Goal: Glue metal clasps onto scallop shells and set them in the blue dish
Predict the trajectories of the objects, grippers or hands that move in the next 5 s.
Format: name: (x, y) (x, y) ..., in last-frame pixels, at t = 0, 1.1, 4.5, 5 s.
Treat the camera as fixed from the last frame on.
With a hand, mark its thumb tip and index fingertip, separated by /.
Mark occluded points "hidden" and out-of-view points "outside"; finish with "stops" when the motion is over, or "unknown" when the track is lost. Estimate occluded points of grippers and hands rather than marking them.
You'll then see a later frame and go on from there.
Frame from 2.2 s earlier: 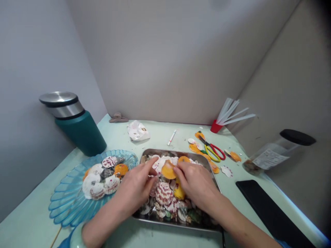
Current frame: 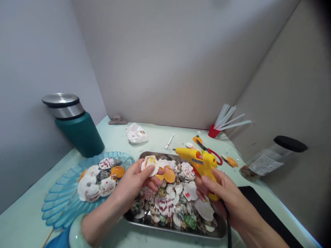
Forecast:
yellow hot glue gun: (203, 165) (190, 182) hidden (191, 186)
purple-speckled scallop shell with white and yellow inside: (150, 165) (157, 175) (159, 179) (157, 179)
left hand: (160, 164)/(158, 166) (166, 176)/(163, 178) (167, 180)/(165, 181) (164, 179)/(163, 186)
right hand: (201, 174)/(207, 186) (180, 195)/(177, 187) unknown

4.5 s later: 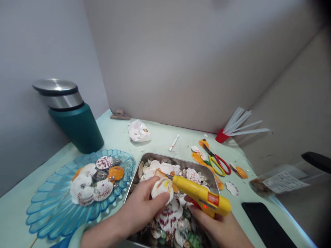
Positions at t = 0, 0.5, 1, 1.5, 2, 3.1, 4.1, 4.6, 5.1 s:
purple-speckled scallop shell with white and yellow inside: (162, 189) (160, 188) (159, 183) (160, 186) (160, 188) (160, 188) (159, 186) stops
left hand: (172, 192)/(169, 192) (168, 190)/(166, 197) (167, 184)/(162, 192) (167, 189)/(167, 193) (168, 189)/(167, 194) (168, 188)/(167, 192) (168, 186)/(166, 189) (168, 188)/(166, 192) (168, 186)/(167, 189)

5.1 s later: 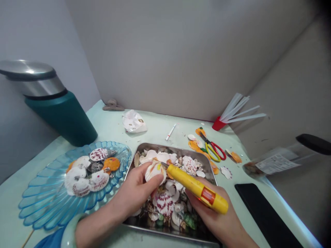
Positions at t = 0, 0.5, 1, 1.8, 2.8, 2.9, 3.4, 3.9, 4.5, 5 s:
yellow hot glue gun: (199, 188) (198, 188) (214, 181) (186, 201) (184, 206) stops
purple-speckled scallop shell with white and yellow inside: (156, 174) (157, 174) (153, 169) (150, 166) (133, 159) (132, 159) (160, 176) (165, 182) (166, 186) (166, 187)
small metal pin clasp: hidden hidden hidden hidden hidden hidden (175, 167) (166, 170) (166, 173) (167, 173)
left hand: (164, 174)/(163, 176) (167, 176)/(163, 180) (164, 170)/(158, 178) (160, 168)/(153, 174) (144, 158)/(139, 163) (142, 157)/(137, 163) (172, 176)/(167, 180) (176, 180)/(171, 187) (174, 180)/(168, 195) (174, 180)/(168, 198)
right hand: (189, 195)/(187, 194) (187, 194)/(186, 194) (200, 187)/(202, 191) (192, 214)/(192, 199) unknown

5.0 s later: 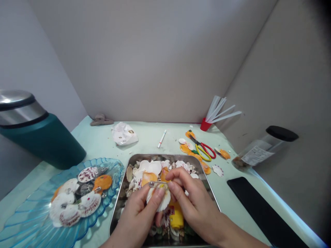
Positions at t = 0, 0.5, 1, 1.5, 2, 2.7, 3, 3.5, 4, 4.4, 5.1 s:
yellow hot glue gun: (176, 214) (176, 214) (176, 214) (179, 205) (190, 179) (186, 193) (184, 195) (186, 196) (188, 190) (185, 197) (188, 194)
purple-speckled scallop shell with white and yellow inside: (159, 197) (159, 198) (157, 196) (151, 191) (150, 194) (148, 187) (148, 189) (149, 189) (148, 188) (150, 190) (145, 184)
small metal pin clasp: (158, 183) (158, 184) (155, 183) (151, 180) (148, 179) (145, 176) (145, 176) (146, 177) (147, 177) (147, 178) (144, 174)
left hand: (166, 189)/(162, 209) (166, 189)/(161, 209) (164, 187)/(159, 209) (157, 179)/(156, 199) (156, 182)/(150, 202) (152, 178)/(150, 197) (152, 180)/(151, 196) (152, 180)/(149, 200) (152, 179)/(147, 198) (154, 181)/(149, 201) (149, 176)/(147, 193)
right hand: (172, 183)/(168, 186) (172, 184)/(169, 187) (171, 180)/(168, 183) (190, 221)/(182, 200) (188, 198)/(182, 182) (176, 213)/(173, 201) (174, 212)/(173, 205) (174, 209)/(176, 207) (176, 202)/(176, 199) (174, 208)/(179, 209) (175, 206)/(179, 206)

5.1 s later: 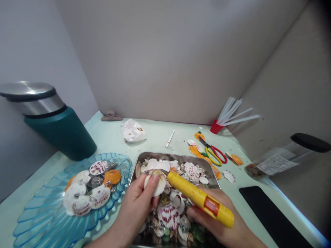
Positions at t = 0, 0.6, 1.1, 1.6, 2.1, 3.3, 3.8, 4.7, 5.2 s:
purple-speckled scallop shell with white and yellow inside: (155, 183) (157, 186) (158, 189) stops
left hand: (160, 175)/(156, 192) (163, 178)/(160, 192) (163, 180)/(161, 193) (165, 182)/(164, 191) (164, 182)/(162, 194) (164, 180)/(161, 194) (166, 181)/(164, 192) (165, 178)/(161, 191) (164, 179)/(159, 195)
right hand: (187, 209)/(190, 210) (185, 211)/(189, 211) (185, 215)/(188, 213) (185, 214)/(187, 212) (185, 216)/(185, 209) (188, 211)/(187, 207) (186, 211)/(187, 208) (187, 205)/(189, 204) (186, 209)/(189, 209)

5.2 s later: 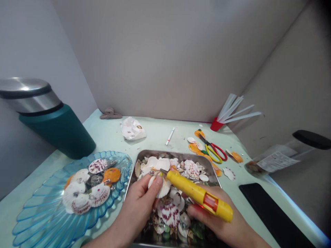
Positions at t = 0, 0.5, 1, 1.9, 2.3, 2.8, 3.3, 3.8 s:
yellow hot glue gun: (200, 195) (200, 197) (198, 202) (198, 198) (198, 199) (199, 196) (202, 188) (204, 184)
left hand: (163, 177)/(159, 192) (164, 179)/(160, 194) (164, 179)/(160, 194) (166, 179)/(163, 192) (169, 182)/(169, 190) (169, 186)/(169, 188) (175, 192)/(173, 191) (172, 187)/(170, 188)
right hand: (186, 206)/(189, 206) (186, 209)/(189, 207) (184, 213)/(189, 213) (184, 210)/(189, 209) (185, 212)/(189, 210) (186, 210)/(191, 210) (198, 207)/(187, 203) (199, 204)/(188, 201)

